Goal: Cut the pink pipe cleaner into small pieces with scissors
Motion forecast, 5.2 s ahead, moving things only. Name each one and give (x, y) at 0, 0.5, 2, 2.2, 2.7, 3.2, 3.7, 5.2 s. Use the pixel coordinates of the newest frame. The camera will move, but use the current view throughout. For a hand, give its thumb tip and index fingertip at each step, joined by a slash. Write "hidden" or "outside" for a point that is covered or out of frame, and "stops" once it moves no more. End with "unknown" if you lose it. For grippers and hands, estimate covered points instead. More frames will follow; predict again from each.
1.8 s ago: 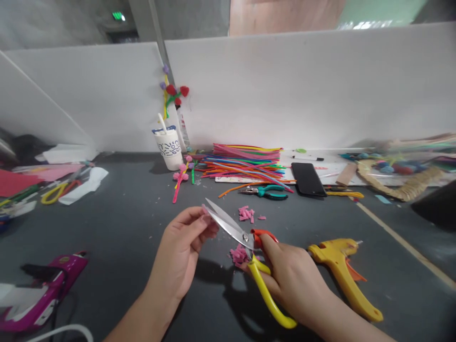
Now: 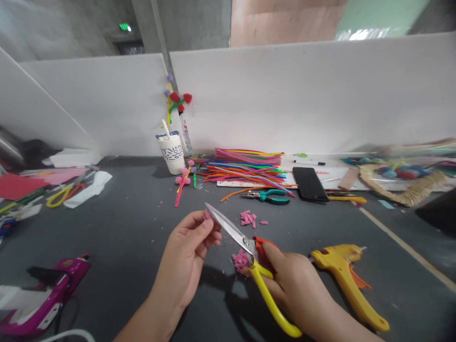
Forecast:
scissors with yellow and red handles: (253, 254) (282, 236) (250, 252) (250, 253) (250, 253) (250, 252) (269, 247) (249, 256)
short pink pipe cleaner piece: (207, 216) (256, 256) (207, 214) (207, 214) (206, 214) (206, 215) (232, 235) (208, 218)
left hand: (212, 220)/(214, 218) (262, 265)/(263, 276) (213, 220)/(214, 218) (212, 220)/(215, 219) (212, 220)/(214, 217) (211, 219)/(212, 217) (234, 237)/(232, 240) (211, 224)/(213, 222)
right hand: (249, 265)/(261, 265) (261, 249)/(258, 255) (254, 267)/(255, 256) (255, 268)/(256, 257) (256, 269)/(256, 255) (256, 268)/(260, 260) (256, 257)/(258, 260) (246, 273)/(255, 265)

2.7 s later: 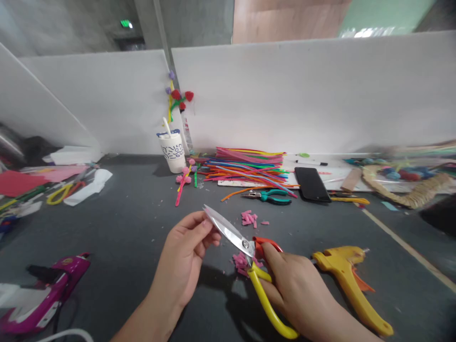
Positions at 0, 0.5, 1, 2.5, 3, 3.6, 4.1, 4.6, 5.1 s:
scissors with yellow and red handles: (251, 254) (251, 253) (271, 248) (250, 257) (248, 259) (249, 258) (263, 254) (272, 241) (278, 238)
short pink pipe cleaner piece: (207, 215) (207, 215) (233, 236) (209, 218) (207, 217) (207, 216) (217, 222) (251, 259) (257, 256)
left hand: (213, 221)/(216, 218) (212, 220)/(214, 218) (235, 238)/(234, 241) (212, 224)/(214, 222) (211, 223)/(214, 221) (210, 222)/(211, 220) (220, 226)/(220, 229) (247, 262)/(249, 270) (259, 261)/(266, 280)
right hand: (257, 270)/(257, 256) (257, 269)/(261, 261) (258, 258)/(260, 262) (247, 274)/(256, 266) (248, 276)/(255, 269) (249, 275)/(257, 270) (250, 259)/(262, 273) (255, 255)/(255, 257) (258, 257)/(262, 262)

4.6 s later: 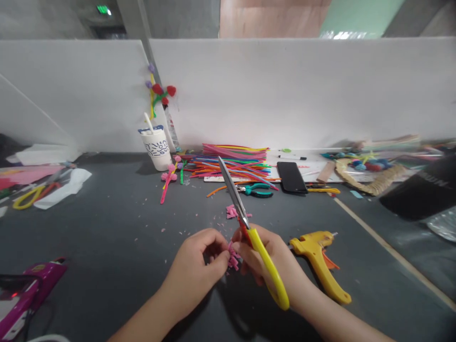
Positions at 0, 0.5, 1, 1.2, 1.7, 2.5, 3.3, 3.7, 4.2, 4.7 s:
scissors with yellow and red handles: (249, 231) (255, 227) (247, 234) (236, 246) (231, 247) (230, 248) (244, 245) (253, 231) (261, 220) (251, 229)
short pink pipe cleaner piece: (230, 249) (235, 246) (213, 224) (197, 213) (186, 208) (185, 210) (190, 211) (224, 236) (234, 248) (235, 245)
left hand: (227, 252)/(228, 259) (236, 249)/(242, 266) (215, 227)/(215, 231) (198, 219)/(200, 221) (189, 215)/(192, 220) (188, 216)/(194, 218) (193, 216)/(194, 221) (222, 240)/(222, 249) (236, 252)/(233, 261) (237, 247)/(242, 261)
right hand: (233, 245)/(234, 247) (236, 246)/(240, 251) (235, 249)/(240, 251) (229, 263)/(239, 256) (226, 265)/(236, 255) (226, 263)/(237, 260) (229, 251)/(242, 264) (238, 241)/(239, 244) (241, 233)/(247, 241) (236, 246)/(239, 251)

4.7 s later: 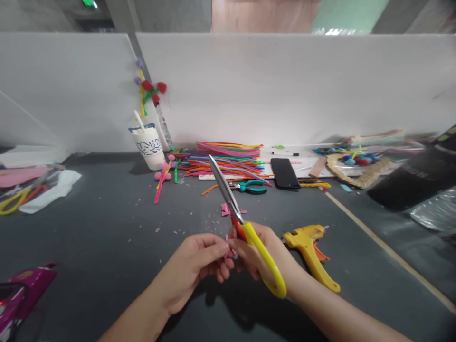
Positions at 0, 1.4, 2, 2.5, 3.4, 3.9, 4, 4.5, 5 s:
scissors with yellow and red handles: (244, 225) (245, 225) (243, 221) (251, 194) (249, 206) (241, 213) (235, 219) (237, 219) (236, 226)
short pink pipe cleaner piece: (228, 242) (214, 228) (221, 242) (240, 210) (233, 210) hidden hidden hidden hidden
short pink pipe cleaner piece: hidden hidden hidden hidden (227, 245) (216, 235) (218, 236) (209, 255) (227, 253)
left hand: (230, 244)/(235, 258) (216, 235)/(212, 241) (218, 241)/(220, 252) (208, 225)/(203, 243) (225, 246)/(228, 250) (219, 236)/(217, 226) (221, 238)/(219, 226) (214, 248)/(219, 236) (231, 252)/(230, 257)
right hand: (229, 243)/(233, 247) (230, 239)/(233, 242) (234, 236)/(238, 240) (242, 206)/(248, 213) (240, 221)/(244, 224) (234, 228)/(236, 232) (229, 236)/(230, 237) (231, 237)/(234, 241) (229, 247)/(233, 249)

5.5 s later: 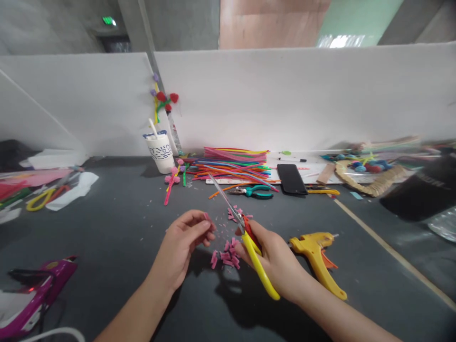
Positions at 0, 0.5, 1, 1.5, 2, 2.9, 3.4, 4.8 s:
scissors with yellow and red handles: (245, 235) (234, 245) (235, 247) (235, 247) (235, 247) (246, 244) (247, 227) (233, 241)
short pink pipe cleaner piece: (207, 218) (193, 210) (194, 211) (193, 211) (193, 211) (213, 225) (233, 242) (192, 209)
left hand: (212, 223)/(210, 222) (197, 215)/(199, 214) (197, 216)/(199, 214) (197, 215)/(199, 212) (196, 215)/(199, 212) (214, 226)/(215, 227) (237, 248)/(240, 255) (195, 215)/(200, 215)
right hand: (235, 247)/(244, 245) (230, 261)/(239, 251) (233, 262)/(241, 252) (233, 263)/(242, 255) (231, 265)/(243, 257) (234, 250)/(244, 256) (233, 242)/(238, 247) (230, 257)/(239, 246)

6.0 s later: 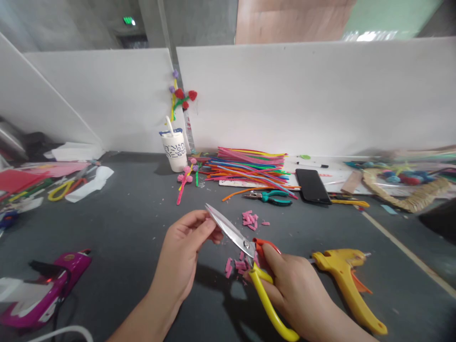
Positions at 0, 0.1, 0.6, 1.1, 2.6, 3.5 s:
scissors with yellow and red handles: (252, 254) (252, 253) (277, 236) (273, 238) (252, 253) (253, 255)
short pink pipe cleaner piece: (211, 217) (210, 216) (250, 251) (237, 241) (212, 214) (211, 215)
left hand: (215, 221)/(219, 220) (215, 221)/(218, 219) (254, 254)/(255, 263) (238, 246)/(243, 260) (214, 219)/(217, 218) (216, 220)/(219, 219)
right hand: (248, 271)/(263, 270) (249, 270)/(264, 270) (260, 250)/(258, 252) (259, 254)/(266, 260) (248, 275)/(256, 261) (250, 274)/(260, 269)

